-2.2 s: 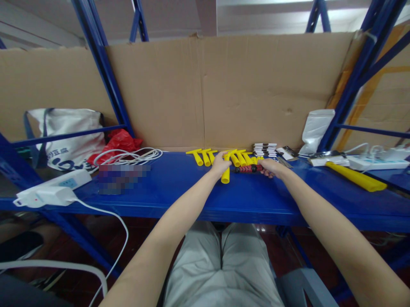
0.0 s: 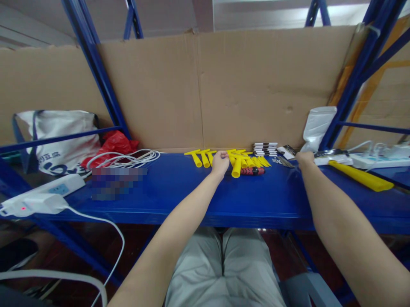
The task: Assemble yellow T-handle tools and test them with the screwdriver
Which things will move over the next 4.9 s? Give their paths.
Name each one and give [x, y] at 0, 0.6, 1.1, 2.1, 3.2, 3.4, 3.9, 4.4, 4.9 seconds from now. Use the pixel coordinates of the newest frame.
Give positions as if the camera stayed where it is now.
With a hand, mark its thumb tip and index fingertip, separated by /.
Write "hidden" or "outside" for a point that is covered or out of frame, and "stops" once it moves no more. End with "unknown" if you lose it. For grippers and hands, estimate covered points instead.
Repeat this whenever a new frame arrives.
yellow T-handle scraper: [237, 166] [237, 166] [237, 166] [238, 169] [215, 159] [214, 157] [220, 157] [236, 160] [249, 171]
black and white packaging card: [288, 153] hidden hidden [258, 141] [246, 149] [239, 154] [235, 155] [237, 153] [240, 150]
left hand: [226, 160]/[228, 152] [227, 161]/[230, 155] [233, 161]/[234, 158] [241, 165]/[239, 161] [211, 148]/[213, 149] [209, 150]/[211, 151] [217, 148]/[219, 149] [226, 150]/[227, 151] [230, 150]/[235, 150]

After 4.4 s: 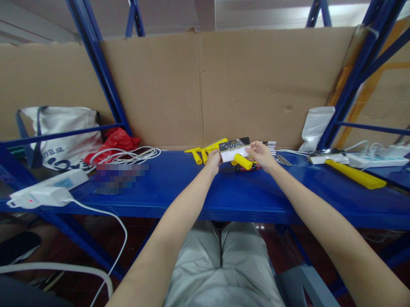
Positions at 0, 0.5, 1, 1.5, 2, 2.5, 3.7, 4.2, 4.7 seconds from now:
yellow T-handle scraper: [234, 157] [248, 168] [254, 168] [251, 171] [250, 173] [251, 173] [351, 161] [346, 163] [348, 164]
black and white packaging card: [235, 149] [239, 147] [238, 155] [234, 158] [230, 158] [230, 159] [334, 139] [332, 152] [331, 152]
left hand: [225, 148]/[227, 148] [229, 147]/[234, 147] [238, 153]/[237, 154] [229, 155]/[230, 153] [224, 155]/[225, 152] [224, 155]/[225, 151] [222, 152]/[223, 149] [224, 155]/[225, 150] [225, 156]/[225, 152]
right hand: [243, 148]/[249, 148] [247, 145]/[252, 145] [246, 148]/[250, 148] [244, 152]/[248, 152] [237, 167]/[235, 157] [238, 168]/[231, 166] [334, 151]/[328, 151] [339, 155]/[331, 157] unknown

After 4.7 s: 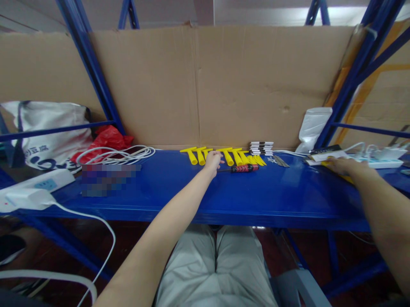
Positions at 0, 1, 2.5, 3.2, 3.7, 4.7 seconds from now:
yellow T-handle scraper: [228, 157] [228, 157] [230, 146] [246, 146] [241, 147] [232, 157]
left hand: [221, 156]/[222, 152] [228, 165]/[231, 165] [226, 147]/[230, 152] [234, 154]/[231, 154] [230, 155]/[222, 146] [230, 164]/[228, 159]

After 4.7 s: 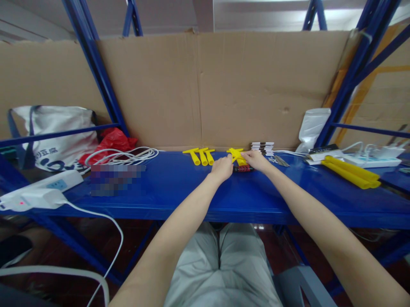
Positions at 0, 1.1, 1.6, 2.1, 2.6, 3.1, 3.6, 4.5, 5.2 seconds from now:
yellow T-handle scraper: [234, 157] [218, 171] stops
metal scraper blade: hidden [280, 161] [281, 159] [262, 158] [239, 156] stops
right hand: [241, 153]/[246, 161] [280, 161]/[287, 161] [280, 161]/[288, 161] unknown

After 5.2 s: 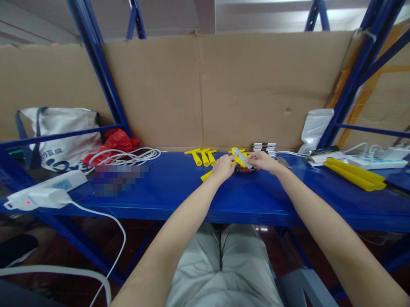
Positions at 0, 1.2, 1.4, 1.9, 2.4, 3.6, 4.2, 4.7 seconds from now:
metal scraper blade: [242, 158] [242, 156] [243, 157] [243, 157] [244, 157] [253, 163] [250, 162] [249, 162]
left hand: [235, 163]/[236, 155] [237, 163]/[237, 149] [237, 164]/[240, 152] [237, 164]/[242, 157] [237, 164]/[242, 156] [244, 168]/[250, 159] [239, 165]/[245, 158] [239, 165]/[245, 157]
right hand: [244, 161]/[248, 162] [240, 158]/[251, 162] [240, 159]/[250, 163] [241, 160]/[248, 163] [241, 161]/[248, 162] [245, 154]/[250, 158] [264, 165]/[266, 165] [268, 166]/[267, 167]

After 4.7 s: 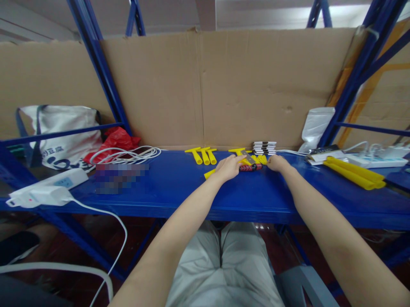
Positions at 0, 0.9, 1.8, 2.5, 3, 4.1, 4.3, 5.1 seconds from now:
yellow plastic clamp plate: [264, 159] [264, 159] [270, 156] [273, 155] [272, 154] [248, 155] [246, 157] [245, 158]
left hand: [240, 163]/[245, 156] [240, 164]/[246, 156] [241, 164]/[246, 156] [241, 164]/[246, 156] [241, 164]/[246, 156] [241, 165]/[240, 148] [241, 166]/[240, 148] [239, 165]/[241, 156]
right hand: [268, 164]/[267, 165] [268, 162]/[267, 164] [275, 150]/[274, 152] [272, 154]/[274, 152] [271, 159]/[272, 158] [250, 155]/[248, 149] [248, 157]/[246, 152] [248, 158]/[244, 155]

